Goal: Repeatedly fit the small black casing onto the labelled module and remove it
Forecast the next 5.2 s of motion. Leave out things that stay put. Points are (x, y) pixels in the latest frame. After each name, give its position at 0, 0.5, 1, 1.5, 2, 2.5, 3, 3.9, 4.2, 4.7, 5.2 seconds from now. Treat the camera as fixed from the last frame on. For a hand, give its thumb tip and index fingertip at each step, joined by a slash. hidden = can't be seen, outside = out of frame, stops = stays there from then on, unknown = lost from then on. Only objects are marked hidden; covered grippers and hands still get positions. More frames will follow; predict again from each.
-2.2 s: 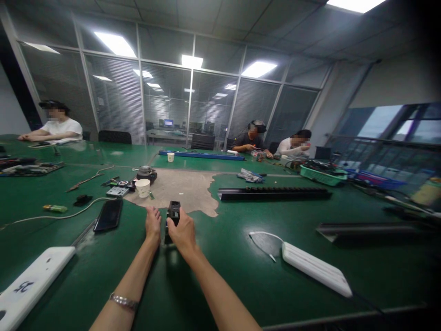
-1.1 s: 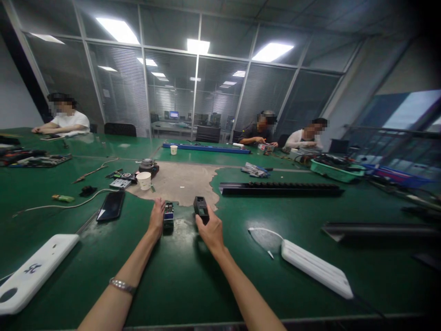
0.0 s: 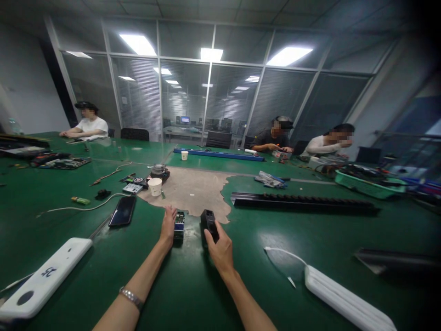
small black casing: (209, 224) (181, 220) (180, 222) (180, 224) (204, 214) (211, 227) (192, 219) (180, 224) (186, 215) (212, 228) (196, 219)
right hand: (209, 231)/(214, 220) (178, 224)/(183, 217) (175, 232)/(183, 219) (177, 234)/(185, 219) (202, 224)/(209, 210) (208, 235)/(218, 221) (190, 226)/(197, 213) (177, 233)/(183, 221) (185, 222)/(192, 211) (210, 237)/(218, 223) (195, 225)/(201, 214)

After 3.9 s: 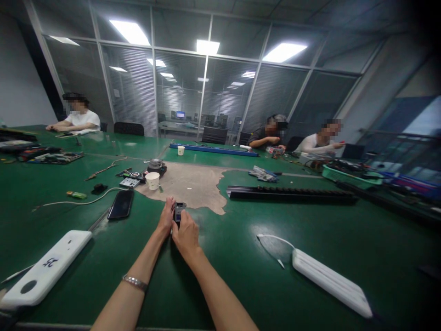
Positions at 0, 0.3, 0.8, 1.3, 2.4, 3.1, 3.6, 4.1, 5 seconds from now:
small black casing: (179, 214) (185, 205) (210, 217) (195, 209) (180, 215) (209, 216) (200, 210) (179, 213) (191, 203)
right hand: (176, 222)/(182, 211) (184, 212)/(191, 201) (208, 225)/(215, 213) (195, 214)/(199, 204) (177, 220)/(183, 208) (208, 225)/(215, 212) (200, 217)/(205, 205) (177, 221)/(182, 210) (188, 211)/(196, 199)

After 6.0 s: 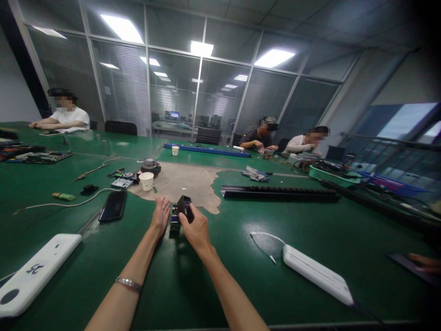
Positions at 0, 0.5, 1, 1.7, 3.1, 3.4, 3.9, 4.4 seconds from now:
small black casing: (185, 210) (176, 209) (175, 214) (203, 210) (177, 211) (175, 215) (175, 215) (200, 209)
right hand: (184, 214)/(189, 204) (170, 217)/(177, 207) (169, 223)/(179, 209) (201, 215)/(206, 205) (174, 216)/(180, 205) (169, 224)/(178, 210) (170, 224)/(179, 209) (197, 215)/(204, 202)

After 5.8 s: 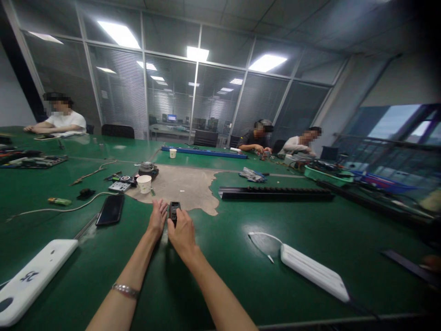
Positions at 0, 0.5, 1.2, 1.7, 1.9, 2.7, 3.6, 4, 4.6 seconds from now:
small black casing: (174, 213) (173, 217) (202, 216) (202, 218) (195, 214) (174, 218) (203, 215) (203, 217) (177, 213)
right hand: (172, 220)/(176, 211) (168, 229)/(178, 211) (202, 221)/(207, 208) (200, 226)/(207, 212) (194, 221)/(200, 207) (169, 230)/(178, 212) (201, 218)/(206, 206) (199, 224)/(209, 209) (176, 217)/(179, 205)

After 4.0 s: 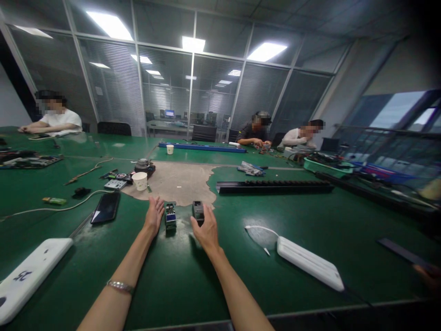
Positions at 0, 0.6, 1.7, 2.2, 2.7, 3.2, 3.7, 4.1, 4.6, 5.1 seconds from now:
small black casing: (198, 212) (171, 208) (174, 203) (197, 214) (195, 212) (168, 207) (168, 213) (168, 213) (199, 207) (200, 211)
right hand: (195, 219)/(204, 204) (170, 213)/(173, 201) (173, 212)/(180, 197) (196, 221)/(201, 207) (193, 216)/(199, 204) (166, 213)/(169, 207) (163, 225)/(171, 207) (164, 222)/(170, 206) (197, 212)/(201, 199) (196, 218)/(204, 204)

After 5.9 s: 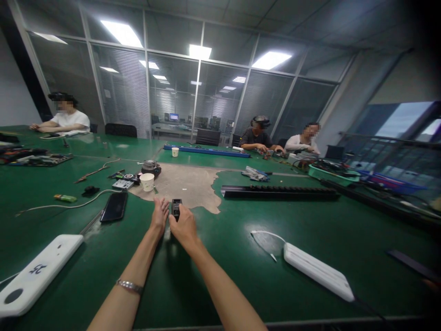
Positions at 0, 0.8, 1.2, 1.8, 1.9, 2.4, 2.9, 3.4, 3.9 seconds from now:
small black casing: (176, 211) (177, 209) (202, 211) (203, 215) (202, 214) (178, 209) (175, 216) (184, 203) (202, 216)
right hand: (173, 216)/(177, 207) (175, 215)/(181, 202) (201, 215)/(207, 204) (201, 221)/(206, 209) (201, 219)/(204, 208) (176, 213)/(180, 202) (170, 226)/(179, 209) (182, 210)/(188, 197) (200, 223)/(206, 210)

